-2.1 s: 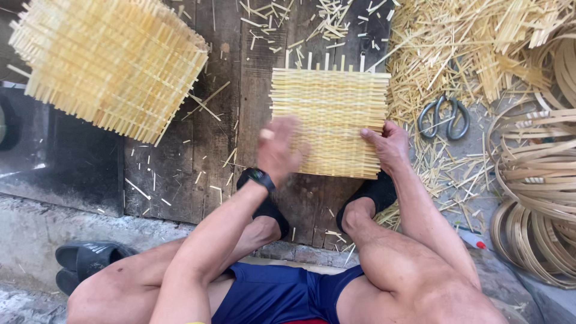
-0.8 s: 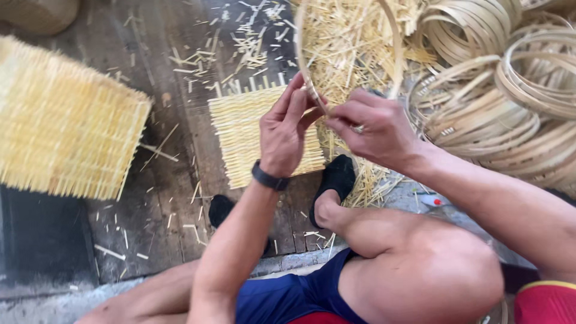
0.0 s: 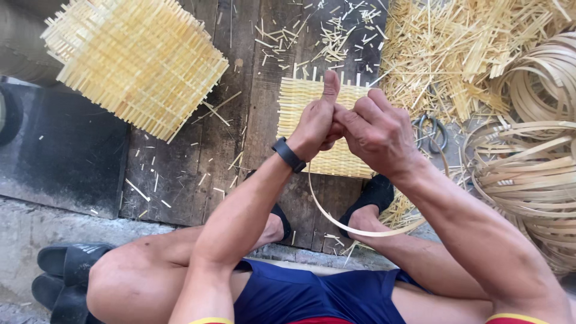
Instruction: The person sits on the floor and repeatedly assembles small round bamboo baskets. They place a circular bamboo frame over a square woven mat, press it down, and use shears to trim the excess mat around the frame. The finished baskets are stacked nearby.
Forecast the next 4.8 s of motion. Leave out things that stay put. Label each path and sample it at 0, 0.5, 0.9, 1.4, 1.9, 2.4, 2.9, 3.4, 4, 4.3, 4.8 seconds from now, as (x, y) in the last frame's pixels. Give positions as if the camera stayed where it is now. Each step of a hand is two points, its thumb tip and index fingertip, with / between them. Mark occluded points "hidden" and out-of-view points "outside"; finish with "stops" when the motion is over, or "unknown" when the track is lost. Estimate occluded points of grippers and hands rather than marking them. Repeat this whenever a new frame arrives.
thin bamboo hoop: (378, 176) (350, 76) (345, 124) (339, 143) (328, 132) (329, 128) (332, 131) (332, 131) (329, 129) (330, 130) (326, 137)
left hand: (327, 75)/(331, 125) (276, 75)/(289, 89) (293, 80)/(291, 100) (296, 95)/(292, 112) (289, 124)/(287, 120) (291, 121)/(286, 121) (295, 125)/(289, 124) (294, 125)/(289, 123) (330, 94)/(327, 93) (329, 91)/(327, 92) (326, 92)/(322, 100)
right hand: (343, 122)/(339, 111) (425, 80)/(401, 96) (405, 88)/(402, 116) (370, 103)/(374, 121) (367, 129)/(370, 125) (369, 131)/(371, 127) (370, 133)/(375, 129) (365, 135)/(372, 129) (304, 171)/(309, 136) (311, 161)/(309, 136) (345, 98)/(346, 115)

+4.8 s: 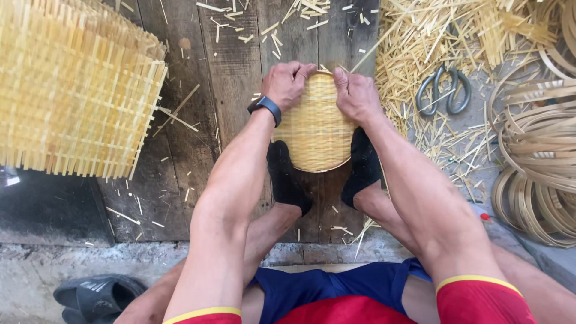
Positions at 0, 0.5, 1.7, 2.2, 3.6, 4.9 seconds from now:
round wooden mold with feet: hidden hidden (317, 118) (326, 118) (326, 126) (324, 128)
large metal shears: (445, 76) (445, 76) (432, 84) (418, 147) (373, 105) (373, 104)
left hand: (311, 63)/(307, 71) (308, 64)/(299, 79) (318, 142)/(289, 110) (336, 144)/(328, 90) (334, 144)/(329, 99) (343, 144)/(297, 107)
right hand: (337, 66)/(342, 85) (323, 55)/(329, 61) (422, 110)/(449, 91) (415, 171)/(408, 160) (388, 120)/(407, 109) (387, 121)/(404, 98)

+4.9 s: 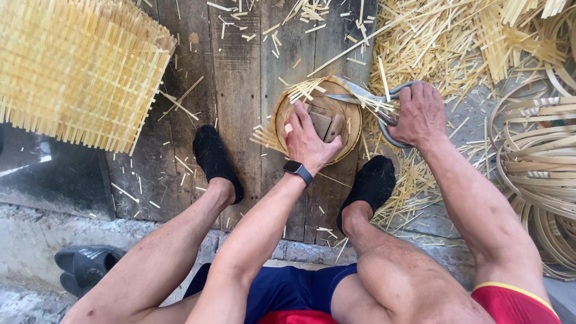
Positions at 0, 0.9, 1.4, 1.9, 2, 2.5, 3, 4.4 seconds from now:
woven bamboo mat: (317, 121) (320, 126) (319, 124) (316, 127) (312, 125) (316, 127) (318, 132) (335, 137)
thin bamboo hoop: (317, 121) (320, 126) (319, 124) (316, 127) (312, 125) (316, 127) (318, 132) (335, 137)
round wooden mold with feet: (320, 121) (321, 128) (320, 124) (317, 128) (314, 126) (317, 127) (318, 132) (330, 142)
large metal shears: (373, 103) (376, 101) (365, 100) (370, 102) (381, 101) (377, 103) (382, 109) (436, 80)
left hand: (338, 139)/(295, 99) (315, 160)/(332, 104) (320, 150)/(320, 100) (311, 151)/(332, 107) (328, 151)/(324, 100) (326, 155)/(342, 125) (327, 159)/(343, 145) (340, 108)/(337, 94)
right hand: (387, 121)/(406, 99) (388, 114)/(403, 103) (385, 113)/(400, 101) (391, 107)/(402, 103) (395, 107)/(409, 106) (388, 109)/(404, 101) (398, 117)/(412, 115) (364, 123)/(369, 123)

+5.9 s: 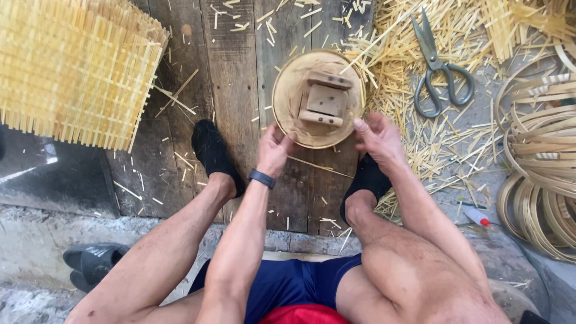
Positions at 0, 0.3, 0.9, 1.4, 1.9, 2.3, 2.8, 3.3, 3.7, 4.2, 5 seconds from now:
woven bamboo mat: (319, 99) (332, 101) (292, 99) (285, 62) outside stops
thin bamboo hoop: (319, 99) (332, 101) (292, 99) (285, 62) outside stops
round wooden mold with feet: (320, 99) (341, 111) (410, 105) (404, 110) (401, 116) (327, 90) (343, 129) (311, 137) hidden hidden hidden
woven bamboo mat: hidden hidden (64, 57) (64, 57) (64, 57) (64, 57) (66, 56) (235, 55) (328, 98) (317, 95) (322, 90)
left hand: (293, 132)/(291, 121) (314, 117)/(309, 95) (251, 71)/(256, 84) (294, 112)/(301, 98) outside (199, 61)/(156, 15) (147, 107)/(96, 74) (242, 139)/(249, 116) (291, 122)/(271, 96) (272, 103)/(266, 90) (224, 78)/(216, 71)
right hand: (352, 126)/(363, 116) (335, 123)/(361, 102) (422, 121)/(411, 101) (420, 124)/(416, 106) (423, 132)/(422, 113) (351, 109)/(352, 83) (374, 135)/(378, 116) (387, 108)/(371, 99) (370, 107)/(377, 98) (425, 106)/(449, 92) outside

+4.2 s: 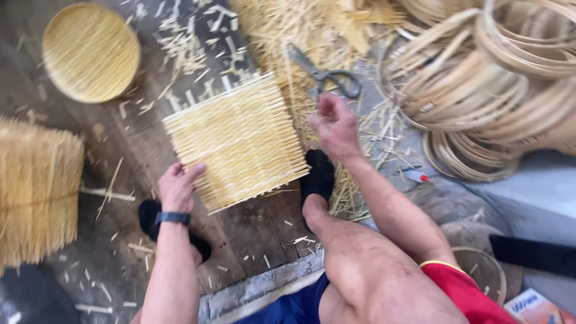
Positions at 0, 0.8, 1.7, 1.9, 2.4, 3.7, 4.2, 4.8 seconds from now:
thin bamboo hoop: hidden (572, 40) outside (558, 5) (565, 4) (234, 145) (240, 139) (243, 141)
left hand: (202, 166)/(193, 157) (148, 164)/(139, 161) (147, 161)/(140, 158) (151, 161)/(144, 157) (143, 153)/(136, 149) (184, 155)/(180, 148) (203, 155)/(195, 152) (204, 156)/(198, 154)
right hand: (315, 114)/(327, 97) (542, 90)/(562, 86) (531, 39)/(547, 45) (492, 54)/(515, 44) (565, 13)/(567, 20) (272, 120)/(273, 111) (277, 121)/(276, 112) (279, 121)/(281, 112)

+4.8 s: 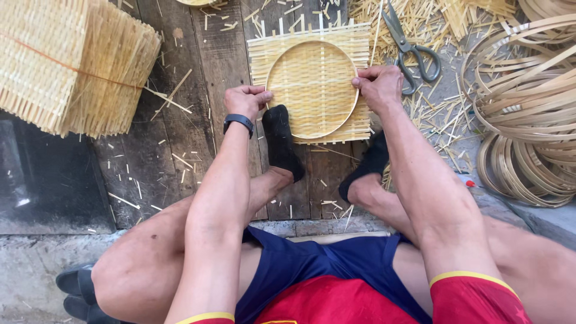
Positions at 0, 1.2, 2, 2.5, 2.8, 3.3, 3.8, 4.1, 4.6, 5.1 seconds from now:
large metal shears: (406, 48) (406, 48) (406, 48) (406, 48) (406, 48) (399, 59) (394, 87) (392, 120) (361, 91) (360, 85)
woven bamboo mat: (310, 85) (319, 73) (312, 92) (312, 97) (311, 95) (307, 93) (298, 93) (305, 99) (306, 99) (312, 102)
thin bamboo hoop: (312, 89) (314, 85) (312, 93) (312, 97) (312, 94) (307, 95) (298, 95) (304, 99) (305, 100) (312, 101)
left hand: (269, 91)/(264, 88) (308, 39)/(305, 42) (301, 34)/(295, 30) (279, 54)/(277, 69) (300, 65)/(288, 61) (291, 132)/(298, 120) (321, 103)/(284, 66) (320, 119)/(311, 68) (321, 114)/(297, 73) (318, 124)/(320, 74)
right hand: (355, 80)/(360, 72) (300, 115)/(296, 88) (307, 35)/(316, 51) (289, 48)/(310, 53) (344, 18)/(352, 35) (406, 93)/(417, 85) (391, 115)/(396, 107) (384, 130)/(398, 129) (374, 93)/(384, 89) (372, 93)/(385, 84)

